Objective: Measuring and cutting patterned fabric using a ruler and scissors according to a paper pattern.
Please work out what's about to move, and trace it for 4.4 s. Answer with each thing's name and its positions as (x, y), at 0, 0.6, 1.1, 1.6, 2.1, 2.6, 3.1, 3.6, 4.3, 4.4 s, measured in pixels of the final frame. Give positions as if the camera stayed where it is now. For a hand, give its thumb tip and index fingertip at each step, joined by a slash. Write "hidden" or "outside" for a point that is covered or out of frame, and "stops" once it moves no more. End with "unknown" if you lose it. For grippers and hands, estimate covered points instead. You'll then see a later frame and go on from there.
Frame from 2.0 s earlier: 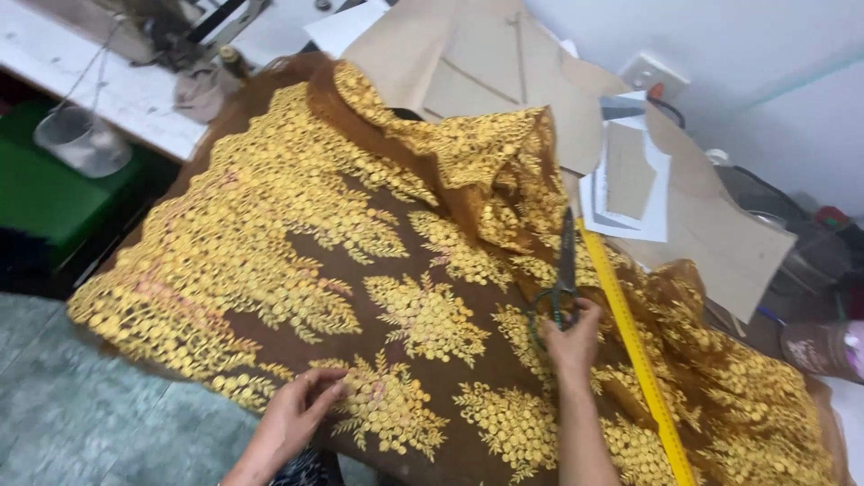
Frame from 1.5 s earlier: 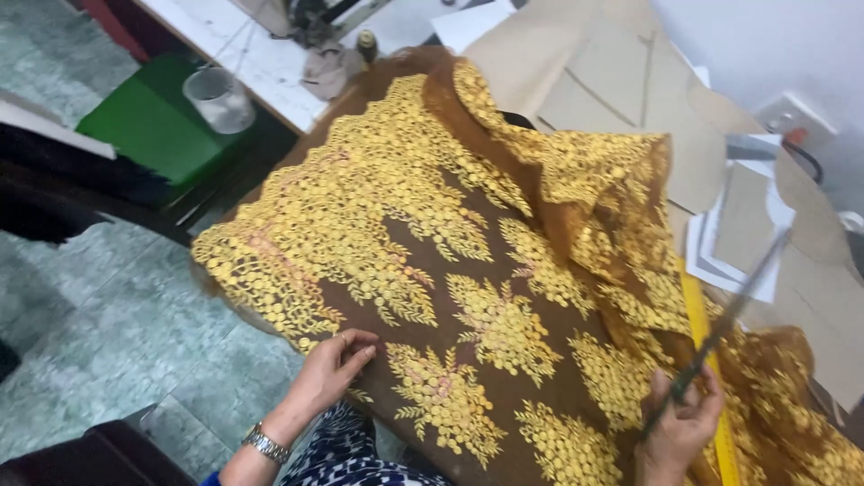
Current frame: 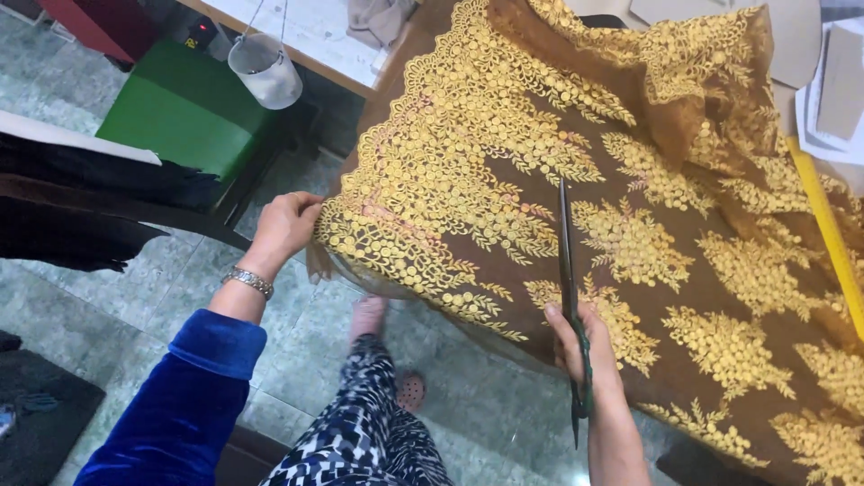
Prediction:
large green-handled scissors: (570, 308) (506, 248) (498, 254) (466, 232) (368, 206) (318, 225) (313, 233) (327, 243) (346, 233) (345, 230)
brown lace fabric with gold embroidery: (594, 203) (580, 175) stops
left hand: (319, 205)/(325, 201) (245, 164)/(258, 156) (278, 73)/(296, 73) (402, 75)/(415, 82) (426, 121)/(438, 130) (398, 164)/(407, 172) (389, 165)/(397, 177) (398, 145)/(407, 157) (401, 147)/(411, 156) (398, 156)/(408, 166)
right hand: (546, 306)/(549, 320) (490, 237)/(484, 255) (517, 238)/(490, 238) (499, 236)/(474, 222) (390, 219)/(374, 196) (342, 233)/(331, 210) (330, 243)/(321, 218) (345, 253)/(332, 227) (372, 241)/(357, 221) (368, 234)/(354, 215)

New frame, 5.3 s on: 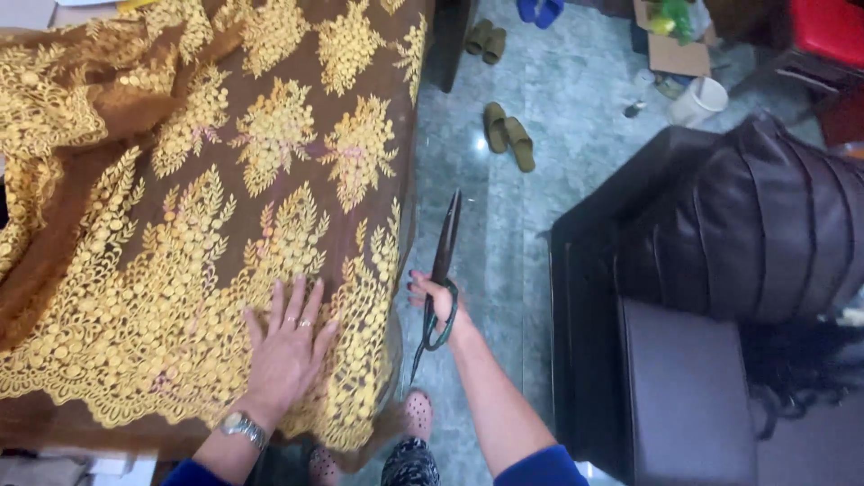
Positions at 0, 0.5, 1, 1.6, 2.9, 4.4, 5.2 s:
large green-handled scissors: (440, 277) (445, 243) (454, 235) (468, 244) outside outside outside
brown lace fabric with gold embroidery: (229, 175) (236, 168) (245, 170) (231, 173) (143, 267) (195, 239) (203, 234)
left hand: (335, 322)/(320, 282) (339, 326)/(325, 283) (342, 327)/(327, 282) (342, 329)/(326, 286) (271, 475)/(263, 458) (292, 478)/(309, 459) (283, 459)/(313, 457)
right hand: (417, 277)/(419, 276) (423, 243)/(429, 245) (431, 238)/(438, 241) (445, 244)/(450, 249) (303, 482)/outside outside outside

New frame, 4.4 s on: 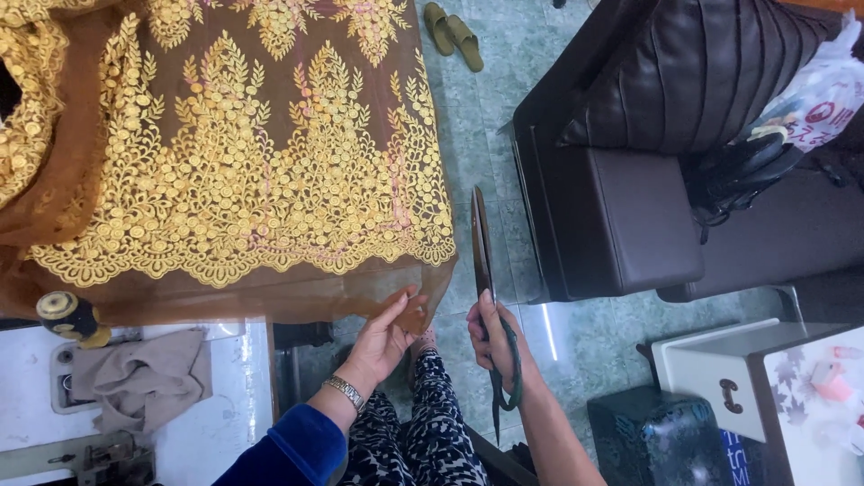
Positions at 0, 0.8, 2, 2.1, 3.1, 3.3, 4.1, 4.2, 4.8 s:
large green-handled scissors: (487, 304) (488, 298) (556, 163) (558, 160) (543, 139) (541, 133) (531, 45) (521, 26) outside
brown lace fabric with gold embroidery: (243, 108) (242, 108) (246, 124) (254, 118) (242, 63) (240, 58) (257, 71) stops
left hand: (405, 298)/(410, 287) (393, 286)/(414, 283) (449, 290)/(442, 279) (446, 289)/(443, 282) (417, 293)/(423, 288) (413, 292)/(419, 288) (390, 175)/(369, 167) (388, 132)/(367, 121) (381, 20)/(368, 2)
right hand: (482, 289)/(467, 319) (485, 282)/(468, 315) (550, 156)/(550, 186) (552, 154)/(553, 182) (533, 130)/(537, 158) (534, 125)/(537, 153) (520, 41)/(531, 69) (512, 24)/(525, 50) outside

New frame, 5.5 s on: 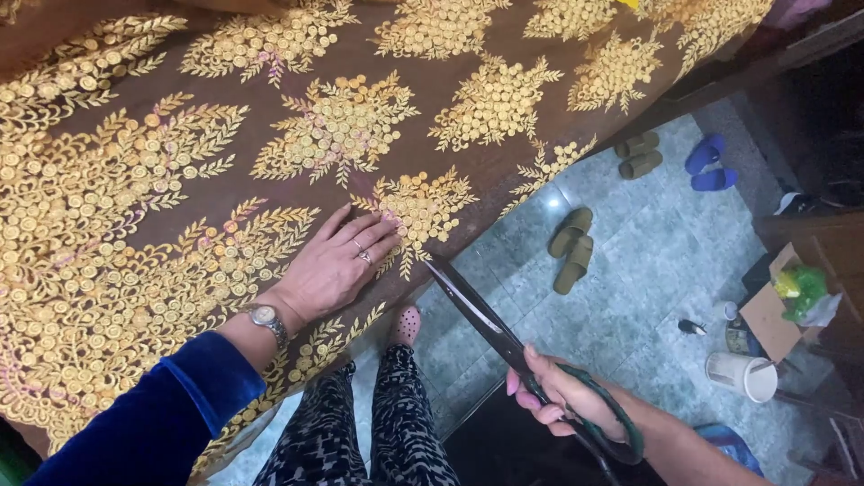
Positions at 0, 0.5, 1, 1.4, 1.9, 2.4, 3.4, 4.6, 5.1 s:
large green-handled scissors: (524, 362) (524, 364) (526, 358) (515, 348) (510, 345) (508, 339) (508, 334) (499, 338) (497, 339)
left hand: (376, 265)/(402, 235) (387, 268)/(403, 235) (388, 270)/(406, 236) (389, 269)/(401, 239) (394, 271)/(405, 239) stops
right hand: (527, 343)/(510, 388) (529, 344)/(511, 395) (532, 338)/(511, 385) (520, 331)/(501, 378) (516, 325)/(498, 374) (513, 321)/(497, 370) (508, 314)/(499, 367) (490, 330)/(498, 377) (482, 341)/(497, 373)

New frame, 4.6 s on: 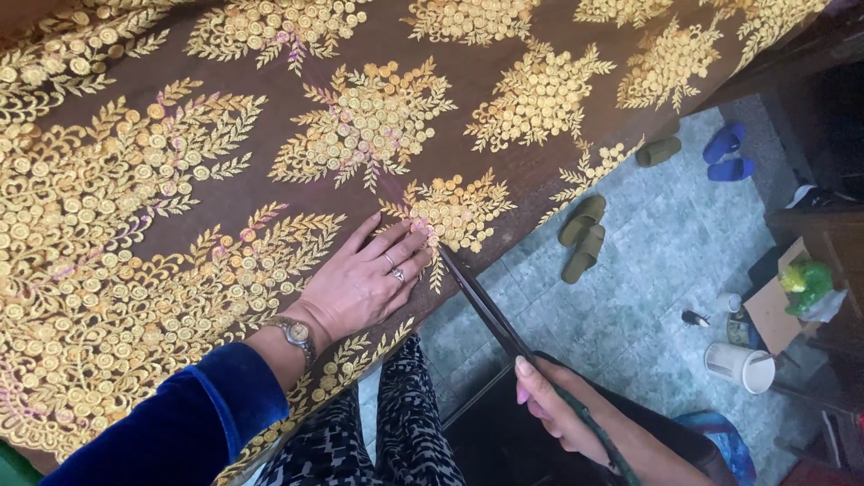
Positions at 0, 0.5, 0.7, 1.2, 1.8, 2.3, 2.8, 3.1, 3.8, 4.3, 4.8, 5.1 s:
right hand: (518, 353)/(525, 403) (507, 362)/(522, 396) (508, 369)/(504, 383) (520, 361)/(518, 403) (520, 351)/(521, 401) (508, 366)/(523, 407) (520, 356)/(530, 410) (519, 346)/(527, 407) (509, 358)/(520, 397) (510, 361)/(501, 382) (511, 366)/(508, 383) (544, 432)/(522, 364)

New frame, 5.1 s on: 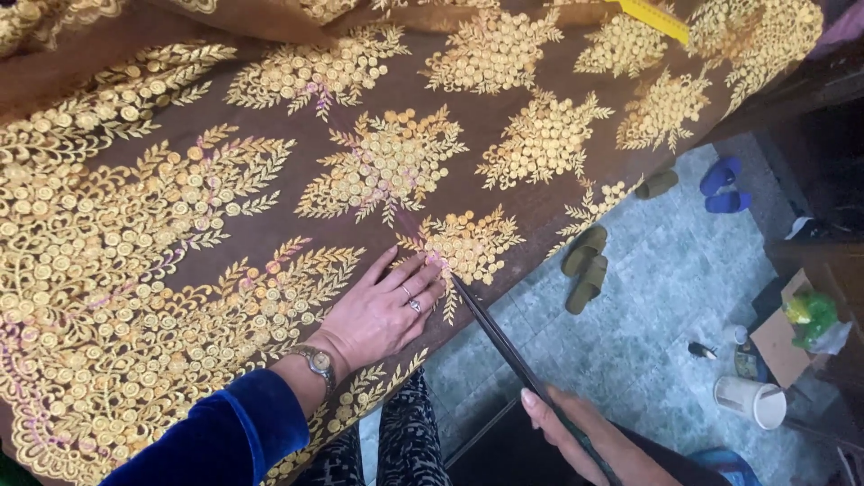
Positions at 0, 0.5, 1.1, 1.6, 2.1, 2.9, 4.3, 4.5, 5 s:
large green-handled scissors: (532, 383) (535, 381) (533, 383) (537, 381) (530, 378) (530, 375) (518, 364) (523, 364) (508, 349)
left hand: (427, 320)/(446, 282) (428, 318)/(446, 281) (428, 319)/(446, 282) (426, 319)/(444, 281) (428, 319)/(443, 282) (427, 318)/(443, 282) (430, 314)/(433, 272) (431, 313)/(433, 273) (429, 315)/(424, 282)
right hand: (563, 461)/(538, 392) (549, 442)/(529, 389) (523, 389)/(518, 402) (527, 379)/(548, 423) (513, 383)/(522, 393) (520, 383)/(534, 395) (500, 368)/(513, 393) (508, 375)/(510, 392) (488, 352)/(482, 352)

